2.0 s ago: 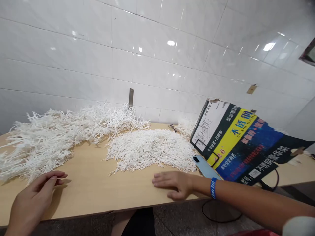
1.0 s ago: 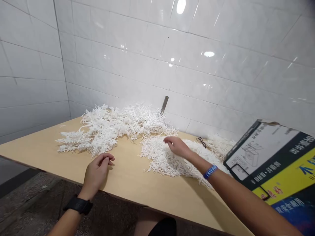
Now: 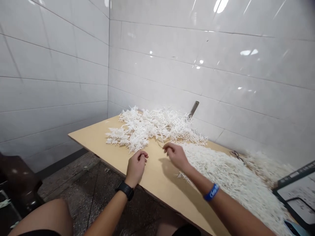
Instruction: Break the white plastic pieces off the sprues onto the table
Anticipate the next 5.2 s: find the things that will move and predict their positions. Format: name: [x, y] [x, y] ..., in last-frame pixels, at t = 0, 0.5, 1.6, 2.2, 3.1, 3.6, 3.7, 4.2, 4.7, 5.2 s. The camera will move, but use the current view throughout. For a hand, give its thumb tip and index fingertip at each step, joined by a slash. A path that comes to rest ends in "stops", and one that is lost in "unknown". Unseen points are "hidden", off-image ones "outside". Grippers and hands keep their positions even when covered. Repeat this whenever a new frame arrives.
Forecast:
white branched plastic sprue: hidden hidden hidden [115, 142] [145, 178] [128, 191] [126, 192] [131, 183] [141, 181] [132, 173]
left hand: [145, 156]/[148, 157] [135, 151]/[132, 152] [133, 155]/[133, 150] [120, 142]/[119, 142] [147, 165]/[146, 157] [130, 171]/[132, 168] [126, 170]/[128, 168] [117, 170]/[123, 167] [132, 186]/[135, 187] [133, 179]/[133, 186]
right hand: [169, 149]/[161, 149] [146, 165]/[140, 169] [142, 162]/[141, 165] [150, 158]/[150, 149] [154, 166]/[150, 162] [140, 172]/[139, 157] [136, 179]/[132, 164] [143, 165]/[143, 159] [140, 176]/[138, 167] [145, 166]/[140, 167]

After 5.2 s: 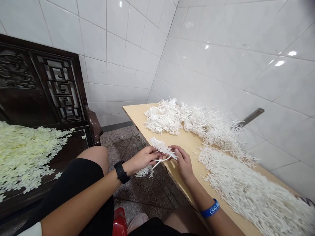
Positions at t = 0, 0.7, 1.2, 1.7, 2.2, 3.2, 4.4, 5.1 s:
white branched plastic sprue: [162, 150] [162, 170] [150, 174] [165, 161] [180, 152] [176, 148] [177, 147] [172, 148]
white branched plastic sprue: [145, 172] [136, 177] [139, 178] [102, 224] [164, 131] hidden hidden hidden
left hand: [164, 154]/[162, 160] [162, 162]/[162, 169] [138, 177]/[130, 191] [95, 208]/[88, 228] [173, 121]/[174, 124] [181, 141]/[178, 145] [180, 148]/[177, 152] [180, 144]/[177, 148]
right hand: [175, 150]/[170, 149] [156, 167]/[151, 150] [152, 168]/[154, 171] [167, 157]/[164, 159] [188, 143]/[178, 140] [186, 143]/[184, 149] [182, 147]/[179, 149] [175, 151]/[176, 143]

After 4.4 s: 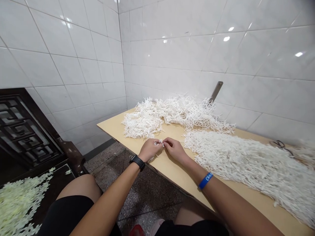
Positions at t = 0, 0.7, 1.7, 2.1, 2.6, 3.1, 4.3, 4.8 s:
white branched plastic sprue: [160, 145] [155, 148] [159, 146] [154, 151] [156, 150] [154, 152] [160, 145] [157, 148]
left hand: [162, 145]/[161, 149] [160, 141]/[160, 145] [163, 144]/[163, 151] [160, 141]/[161, 145] [163, 143]/[165, 147] [159, 141]/[161, 146] [155, 136]/[158, 136] [159, 138]/[162, 137]
right hand: [165, 143]/[163, 146] [159, 149]/[159, 141] [168, 138]/[166, 146] [174, 141]/[168, 136] [161, 141]/[156, 140] [175, 130]/[170, 134] [164, 142]/[165, 147] [158, 145]/[161, 150]

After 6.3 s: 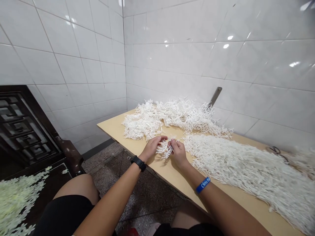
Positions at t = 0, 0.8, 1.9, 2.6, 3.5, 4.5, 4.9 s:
white branched plastic sprue: [164, 149] [164, 158] [163, 148] [162, 148] [164, 146] [164, 149] [165, 147]
left hand: [163, 138]/[168, 139] [166, 142]/[168, 140] [158, 134]/[168, 139] [164, 139]/[168, 138] [162, 136]/[168, 141] [159, 135]/[162, 142] [159, 135]/[165, 138]
right hand: [172, 139]/[168, 147] [166, 144]/[167, 154] [171, 139]/[169, 148] [161, 144]/[163, 151] [166, 142]/[165, 149] [162, 146]/[165, 155] [165, 143]/[165, 150]

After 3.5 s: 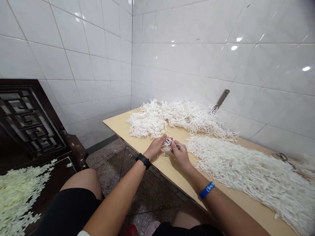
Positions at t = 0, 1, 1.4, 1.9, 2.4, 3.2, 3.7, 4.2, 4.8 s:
white branched plastic sprue: [169, 146] [169, 149] [170, 146] [181, 144] [189, 142] [223, 171] [183, 208] [175, 205] [178, 202]
small bunch of loose white plastic pieces: hidden [164, 152] [164, 152] [164, 152] [166, 149] [190, 149] hidden hidden hidden
left hand: [168, 135]/[173, 140] [165, 134]/[167, 141] [165, 134]/[171, 138] [162, 133]/[166, 136] [167, 155]/[162, 146] [187, 144]/[187, 138] [179, 188]/[184, 183] [180, 208]/[180, 179] [181, 214]/[174, 173]
right hand: [171, 141]/[170, 148] [167, 145]/[170, 154] [170, 143]/[169, 150] [178, 139]/[174, 141] [186, 138]/[185, 137] [214, 158]/[215, 160] [176, 196]/[173, 196] [171, 199]/[167, 194] [175, 198]/[174, 196]

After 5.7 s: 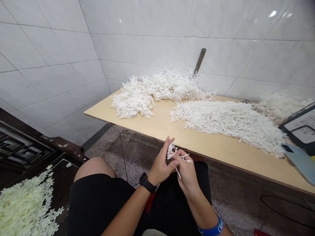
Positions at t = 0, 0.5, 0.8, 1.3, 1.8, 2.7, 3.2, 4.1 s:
white branched plastic sprue: [176, 156] [175, 156] [173, 157] [177, 156] [178, 157] [174, 160] [174, 161] [200, 142]
left hand: [178, 162]/[168, 137] [179, 161]/[177, 142] [178, 156]/[178, 144] [183, 168]/[171, 138] [175, 162]/[177, 144] [173, 153]/[176, 147] [169, 146]/[176, 148] [186, 115]/[186, 118]
right hand: [172, 153]/[177, 159] [172, 153]/[172, 157] [170, 156]/[167, 155] [174, 154]/[174, 156] [176, 156]/[174, 157] [173, 158]/[167, 157] [169, 156]/[168, 162] [197, 133]/[193, 141]

